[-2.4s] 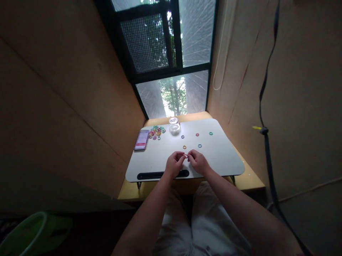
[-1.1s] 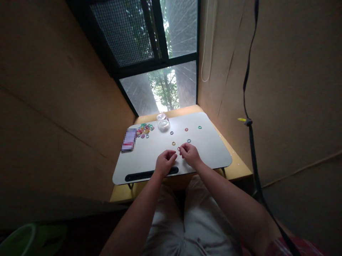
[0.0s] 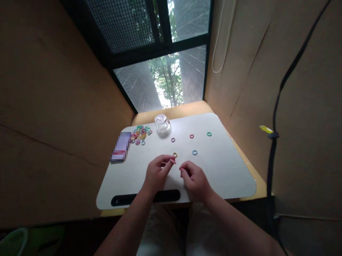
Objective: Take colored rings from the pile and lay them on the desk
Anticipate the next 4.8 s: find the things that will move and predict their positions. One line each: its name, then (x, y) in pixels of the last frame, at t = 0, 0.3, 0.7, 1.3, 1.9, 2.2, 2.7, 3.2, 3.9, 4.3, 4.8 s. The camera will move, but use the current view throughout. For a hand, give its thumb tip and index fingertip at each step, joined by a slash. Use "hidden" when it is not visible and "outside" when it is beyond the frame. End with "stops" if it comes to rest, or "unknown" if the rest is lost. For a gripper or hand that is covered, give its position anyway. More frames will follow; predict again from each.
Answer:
small red ring: (174, 161) (182, 138) (191, 136) stops
small pink ring: hidden hidden hidden hidden hidden hidden (139, 137) (136, 139) (175, 170) stops
left hand: (174, 159)/(176, 159) (182, 137)/(183, 137) (193, 134)/(191, 135) (171, 128)/(171, 129) (148, 157)/(145, 150) (145, 146)/(140, 139) (143, 141)/(142, 136) (138, 141)/(138, 137) (175, 172)/(174, 169) stops
right hand: (182, 169)/(181, 172) (181, 173)/(179, 174) (180, 174)/(179, 175) (181, 174)/(180, 175) (180, 173)/(180, 175) (179, 173)/(180, 175) (179, 172)/(179, 175) (179, 172)/(180, 175) (179, 172)/(174, 168) (178, 174)/(178, 174) (179, 173)/(178, 173)

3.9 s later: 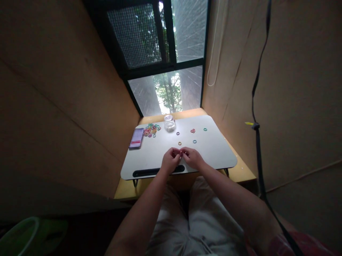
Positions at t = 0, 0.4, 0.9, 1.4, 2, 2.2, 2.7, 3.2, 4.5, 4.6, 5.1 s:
right hand: (183, 154)/(179, 152) (182, 156)/(182, 156) stops

